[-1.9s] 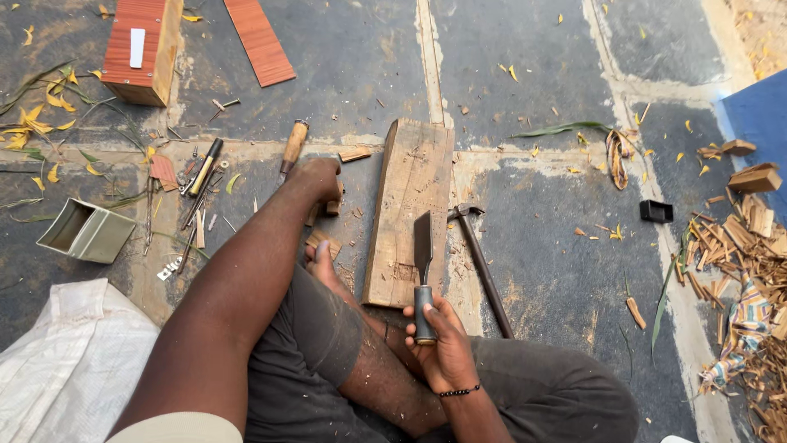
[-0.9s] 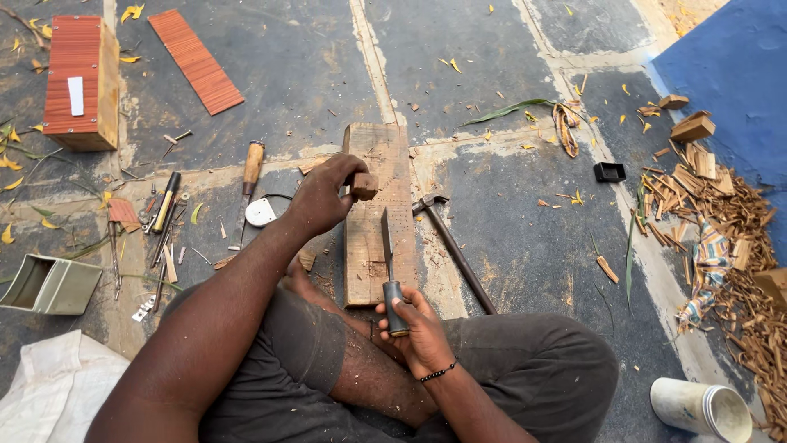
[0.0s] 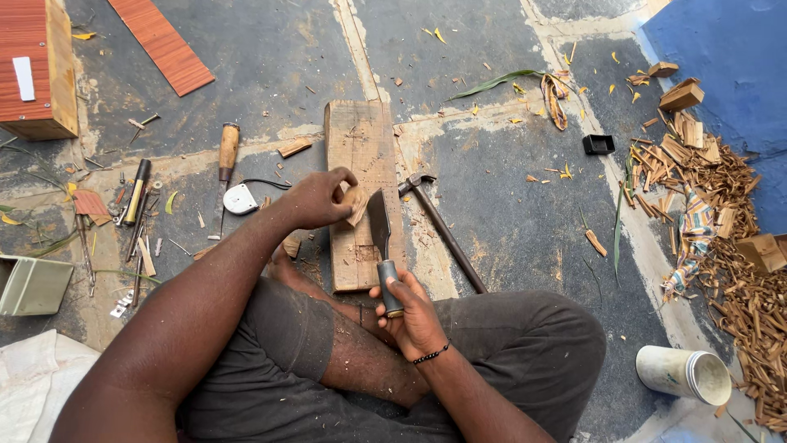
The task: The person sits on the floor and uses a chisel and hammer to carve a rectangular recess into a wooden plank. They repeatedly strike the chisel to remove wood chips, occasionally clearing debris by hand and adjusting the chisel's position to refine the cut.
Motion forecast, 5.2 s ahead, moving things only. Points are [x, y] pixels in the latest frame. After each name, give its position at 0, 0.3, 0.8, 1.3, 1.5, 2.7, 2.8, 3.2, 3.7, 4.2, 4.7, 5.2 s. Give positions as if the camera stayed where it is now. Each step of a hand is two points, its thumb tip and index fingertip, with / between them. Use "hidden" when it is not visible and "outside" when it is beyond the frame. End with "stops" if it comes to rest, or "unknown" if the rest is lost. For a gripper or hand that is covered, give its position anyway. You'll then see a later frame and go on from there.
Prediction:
wide chisel with dark grey handle: [385, 253] [391, 252] [408, 245] [406, 199] [400, 182] [392, 184] [394, 183] [399, 189] [403, 182] [428, 179] [405, 185] [404, 197]
small wooden block: [354, 204] [355, 213] [360, 214] [362, 211] [358, 207] [364, 246] [368, 249] [382, 269] [375, 250] [354, 265] [345, 263] [314, 268]
left hand: [347, 210]/[352, 182] [356, 236]/[356, 195] [355, 230]/[360, 191] [356, 203]/[363, 193] [356, 214]/[363, 193] [351, 256]/[362, 226] [354, 257]/[364, 224] [349, 268]/[376, 235] [355, 252]/[372, 230] [334, 277]/[345, 255] [327, 267]/[339, 249] [327, 248]/[319, 235]
right hand: [390, 279]/[387, 270] [402, 275]/[398, 260] [419, 288]/[415, 240] [399, 190]/[412, 185] [391, 162]/[400, 165] [372, 169]/[382, 179] [372, 171]/[383, 179] [377, 170]/[387, 182] [384, 163]/[393, 177] [424, 156]/[429, 167] [387, 172]/[397, 180] [386, 188]/[394, 196]

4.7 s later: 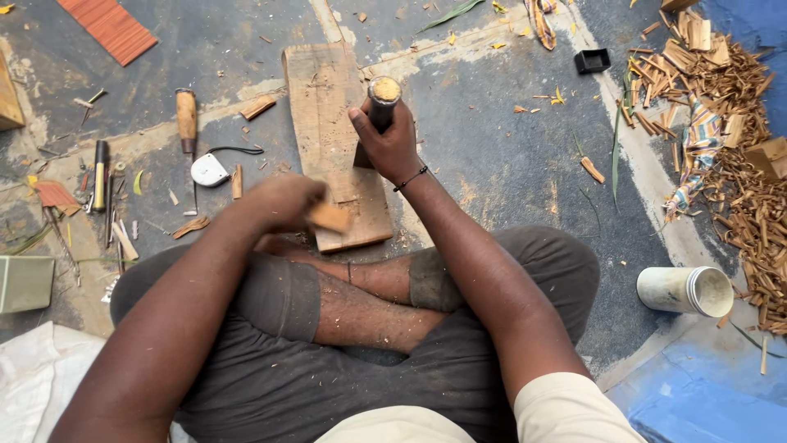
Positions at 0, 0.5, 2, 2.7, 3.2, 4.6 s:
wide chisel with dark grey handle: [375, 123] [375, 138] [374, 219] [384, 198] [394, 209] [375, 229]
small wooden block: [328, 217] [292, 232] stops
left hand: [310, 223]/[320, 203] [307, 204]/[298, 191] [319, 176]/[302, 167] [366, 160]/[376, 161] [373, 183]/[382, 158] [368, 192]/[358, 164]
right hand: [352, 111]/[366, 119] [352, 129]/[364, 138] [363, 210]/[389, 175] [389, 180]/[372, 170] [401, 177]/[380, 193] [372, 185]/[368, 220]

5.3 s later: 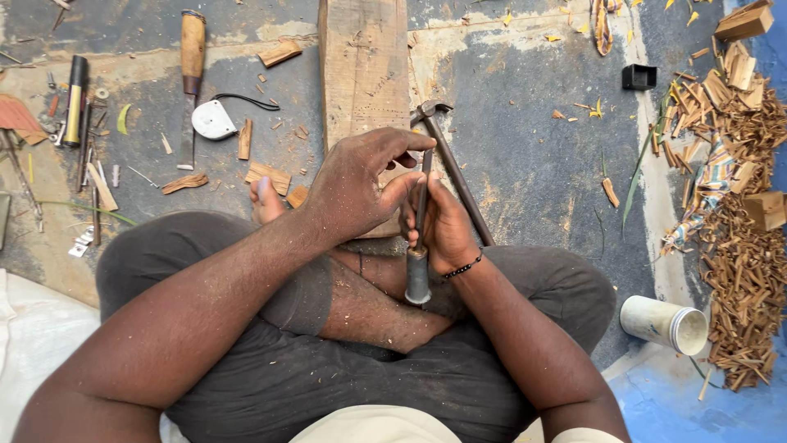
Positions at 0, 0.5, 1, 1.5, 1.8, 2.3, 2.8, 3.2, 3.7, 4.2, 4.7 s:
wide chisel with dark grey handle: [421, 228] [423, 222] [405, 193] [402, 156] [530, 143] [566, 196] [587, 275] [529, 287] [476, 172] [404, 107] [309, 9]
left hand: [416, 180]/[429, 141] [424, 185]/[414, 157] [389, 129]/[388, 124] [369, 109]/[365, 96] [370, 202]/[339, 124] [336, 136]/[305, 93] [440, 199]/[489, 116] [536, 237]/[591, 219] [453, 200]/[454, 195] [412, 154]/[412, 151] [352, 44]/[365, 30]
right hand: [436, 169]/[418, 204] [434, 180]/[412, 191] [405, 212]/[397, 178] [419, 209]/[420, 166] [517, 169]/[528, 142] [570, 228]/[572, 189] [578, 301]/[572, 236] [566, 309]/[533, 260] [616, 276]/[515, 235] [470, 228]/[453, 208] [366, 277]/[353, 217]

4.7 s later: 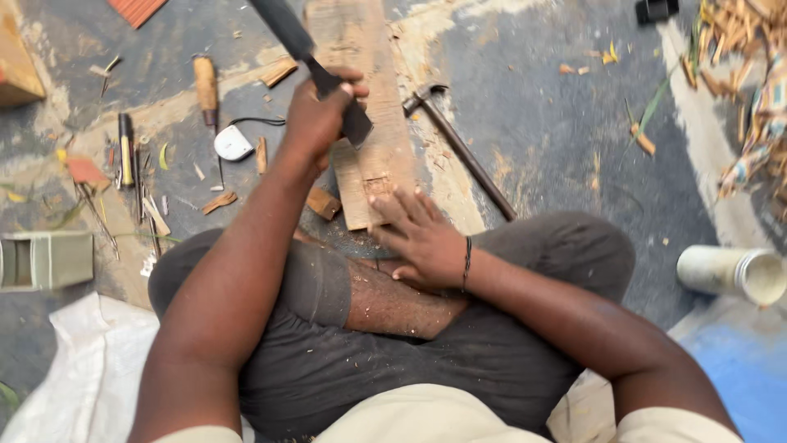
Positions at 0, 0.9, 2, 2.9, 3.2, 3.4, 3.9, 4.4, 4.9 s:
wide chisel with dark grey handle: [316, 69] [134, 70] [142, 70] [160, 62] [260, 72] [352, 99] [369, 122] [387, 109] [325, 146]
narrow chisel with wooden handle: [210, 117] hidden hidden [308, 123] [465, 105] [455, 101] [407, 123] [395, 119] [380, 117]
left hand: [351, 87]/[360, 74] [120, 39]/[147, 38] [128, 47]/[152, 43] [154, 42]/[168, 38] [289, 66]/[301, 66] [359, 127]/[364, 133] [364, 143]/[361, 115] [386, 144]/[381, 90] [393, 136]/[388, 96]
right hand: [393, 276]/[375, 225] [285, 221]/[284, 203] [234, 177]/[245, 172] [332, 166]/[314, 160] [493, 92]/[465, 112] [459, 111]/[449, 109] [415, 116]/[401, 122] [392, 110]/[395, 114] [372, 88]/[387, 95]

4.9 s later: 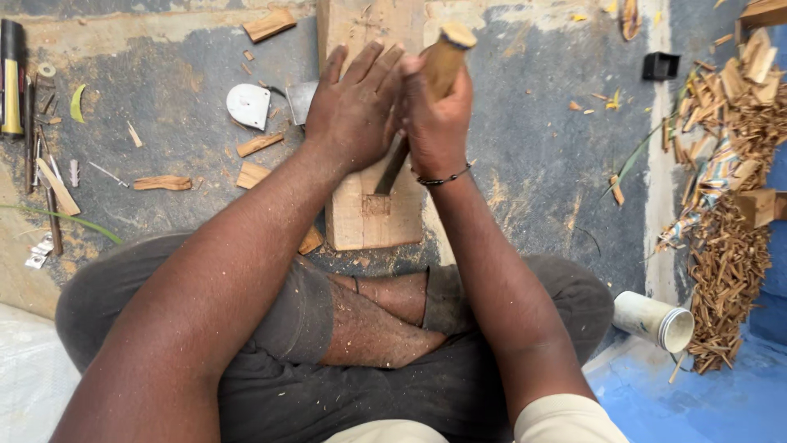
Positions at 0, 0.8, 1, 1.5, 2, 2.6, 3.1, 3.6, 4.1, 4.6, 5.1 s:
wide chisel with dark grey handle: [303, 101] [299, 105] [301, 107] [407, 83] [408, 79] [409, 85] [403, 77] [406, 79] [411, 84] [410, 74] [403, 88]
narrow chisel with wooden handle: [418, 113] [412, 114] [418, 115] [474, 105] [449, 117] [439, 135] [435, 134] [435, 135] [528, 148] [519, 125] [448, 140]
right hand: [410, 60]/[418, 69] [451, 57]/[432, 16] [462, 37]/[425, 42] [580, 27]/[517, 56] [500, 26]/[471, 55] [478, 57]/[455, 70] [468, 59]/[453, 74] [459, 69]/[466, 71] [598, 102]/[548, 106] [636, 97]/[579, 109] [475, 69]/[471, 76]

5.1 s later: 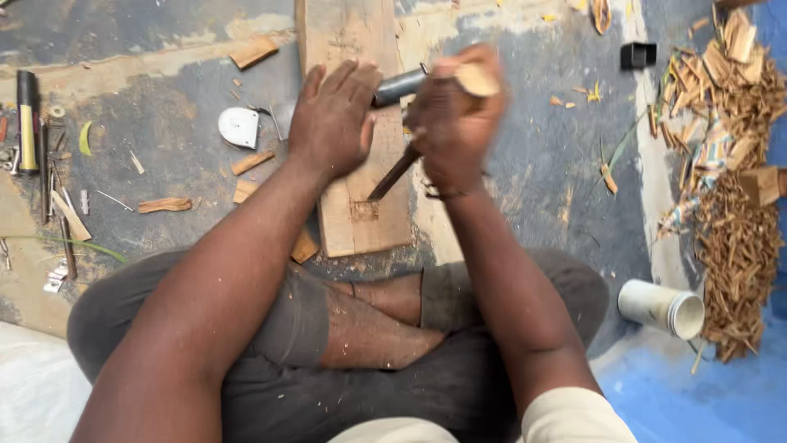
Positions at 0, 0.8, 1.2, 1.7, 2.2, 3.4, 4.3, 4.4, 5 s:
wide chisel with dark grey handle: [384, 91] [387, 79] [386, 72] [357, 66] stops
narrow chisel with wooden handle: [423, 138] [509, 138] [418, 137] [439, 158] [430, 171] [340, 124] [343, 121] [341, 115] [394, 134]
claw hammer: [452, 160] [452, 160] [452, 160] [452, 160] [452, 160] [494, 107] [608, 174] [611, 169] [621, 175]
left hand: [372, 111]/[377, 60] [368, 103]/[376, 54] [368, 92]/[378, 46] [369, 194]/[395, 161] [389, 205]/[386, 190] [375, 187]/[365, 169] [371, 184]/[370, 169] [372, 181]/[368, 167] [378, 183]/[371, 172]
right hand: [441, 66]/[442, 73] [431, 109]/[433, 112] [436, 75]/[444, 76] [477, 148]/[481, 135] [490, 182]/[475, 156] [496, 151]/[498, 161] [573, 214]/[554, 220] [574, 212]/[554, 219] [578, 228]/[586, 238]

